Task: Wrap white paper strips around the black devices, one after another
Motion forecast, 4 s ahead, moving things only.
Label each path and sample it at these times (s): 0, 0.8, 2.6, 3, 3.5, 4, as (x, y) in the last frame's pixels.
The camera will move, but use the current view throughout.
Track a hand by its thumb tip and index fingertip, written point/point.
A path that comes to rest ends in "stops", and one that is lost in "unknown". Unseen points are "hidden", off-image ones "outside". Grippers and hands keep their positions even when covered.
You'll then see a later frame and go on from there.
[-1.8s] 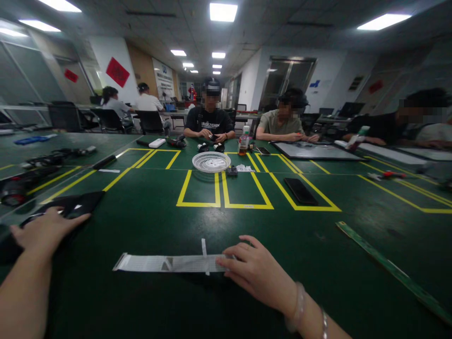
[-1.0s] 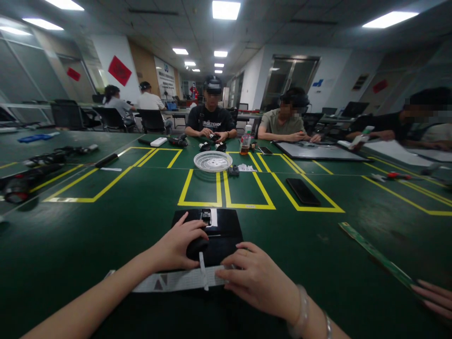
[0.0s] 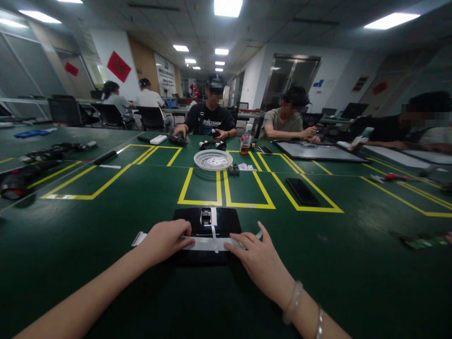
black rectangular device: (206, 234) (206, 234) (52, 212) stops
white ribbon strip: (201, 244) (201, 245) (64, 213) (65, 214) (68, 216) hidden
left hand: (190, 240)/(187, 238) (192, 242)/(191, 234) (93, 207)/(79, 222) (93, 205)/(71, 221) (92, 210)/(76, 225) unknown
right hand: (243, 252)/(225, 245) (231, 260)/(222, 246) (236, 262)/(234, 264) (236, 262)/(235, 264) (236, 263)/(234, 265) (236, 260)/(225, 252)

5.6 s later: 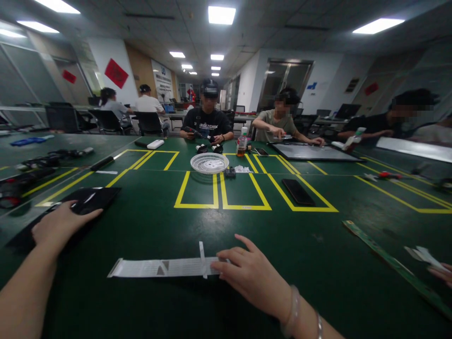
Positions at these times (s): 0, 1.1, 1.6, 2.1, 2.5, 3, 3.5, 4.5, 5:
black rectangular device: (65, 214) (205, 242) (204, 240) (204, 241) (204, 241) (199, 241) (105, 202) (44, 224) (44, 224)
white ribbon strip: (185, 267) (189, 269) (197, 250) (198, 251) (199, 252) (195, 251) (112, 205) (59, 224) (64, 224)
left hand: (103, 212)/(102, 214) (193, 245)/(189, 250) (187, 249)/(180, 245) (185, 250)/(182, 240) (197, 273)/(203, 239) (194, 274)/(202, 239) (126, 205)/(109, 202) (92, 215)/(59, 234) unknown
right hand: (225, 274)/(212, 266) (228, 271)/(216, 267) (232, 258)/(221, 253) (227, 265)/(221, 255) (226, 268)/(220, 258) (227, 267)/(227, 268) (231, 267)/(229, 266) (228, 270)/(231, 275) (229, 270)/(228, 273)

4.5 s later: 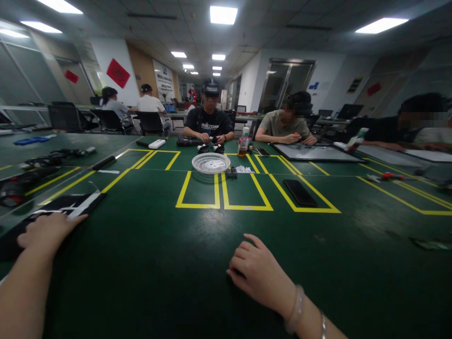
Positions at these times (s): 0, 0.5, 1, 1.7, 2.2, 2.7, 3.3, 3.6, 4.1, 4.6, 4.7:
black rectangular device: (48, 222) (48, 222) (48, 222) (48, 222) (48, 222) (86, 208) (120, 194) (195, 226) (202, 225) (209, 242) (209, 242)
white ribbon strip: (64, 222) (68, 223) (71, 224) (200, 244) (192, 265) (188, 271) (187, 274) (186, 285) (186, 285) (191, 281) (191, 281)
right hand: (231, 270)/(234, 275) (231, 270)/(231, 273) (232, 270)/(227, 269) (231, 264)/(220, 243) (228, 279)/(215, 265) (231, 280)/(213, 269) (230, 279)/(214, 273) (230, 290)/(215, 285) (231, 292)/(216, 285) (232, 285)/(216, 277) (232, 285)/(216, 277)

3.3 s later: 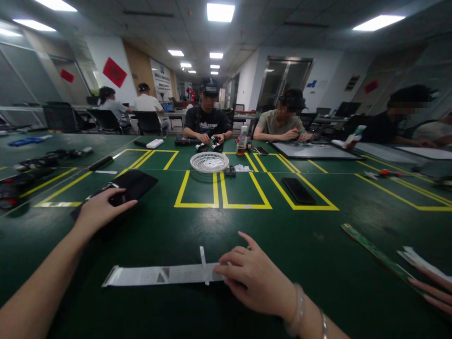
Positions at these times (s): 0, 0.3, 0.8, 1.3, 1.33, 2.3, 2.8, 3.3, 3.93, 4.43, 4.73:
black rectangular device: (117, 195) (193, 226) (200, 224) (208, 241) (208, 241) (208, 240) (208, 240) (208, 240) (200, 238) (133, 201) (71, 211)
white ribbon strip: (185, 274) (184, 285) (184, 286) (190, 281) (190, 282) (202, 250) (203, 250) (203, 251) (195, 247) (130, 209) (81, 215)
left hand: (135, 201)/(123, 193) (192, 246)/(195, 223) (195, 248)/(198, 215) (200, 267)/(212, 233) (200, 268)/(213, 235) (186, 247)/(183, 243) (188, 246)/(186, 241) (199, 278)/(212, 232) (193, 268)/(204, 240) (143, 210)/(138, 202) (107, 208)/(97, 209)
right hand: (229, 279)/(213, 273) (229, 290)/(214, 284) (230, 291)/(214, 285) (231, 284)/(214, 276) (231, 285)/(214, 277) (242, 257)/(221, 250) (233, 263)/(221, 251) stops

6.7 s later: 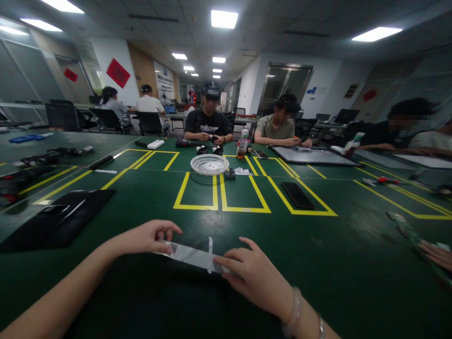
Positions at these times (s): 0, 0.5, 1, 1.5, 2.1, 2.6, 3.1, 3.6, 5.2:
black rectangular device: (61, 218) (85, 208) (107, 199) (201, 241) (203, 242) (203, 242) (203, 243) (203, 243) hidden
white ribbon strip: (195, 257) (189, 270) (187, 274) (189, 283) (191, 275) (201, 256) (201, 255) (201, 255) hidden
right hand: (228, 273)/(212, 260) (227, 282)/(213, 273) (227, 287)/(212, 277) (226, 297)/(216, 284) (227, 282)/(213, 273) (235, 259)/(219, 254) (230, 266)/(219, 256) (227, 270)/(224, 262) (235, 261)/(223, 250)

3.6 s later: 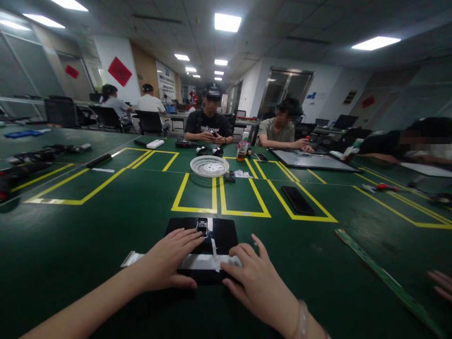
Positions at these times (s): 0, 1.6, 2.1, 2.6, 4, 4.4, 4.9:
black rectangular device: (201, 249) hidden (60, 213) (60, 213) (61, 215) (184, 224) (202, 252)
white ribbon strip: (198, 262) hidden hidden (77, 212) (183, 274) (182, 290) (184, 295)
right hand: (226, 279)/(222, 270) (234, 270)/(222, 258) (232, 273)/(221, 262) (233, 272)/(221, 261) (228, 285)/(211, 273) (228, 302)/(214, 291) (230, 304)/(216, 293)

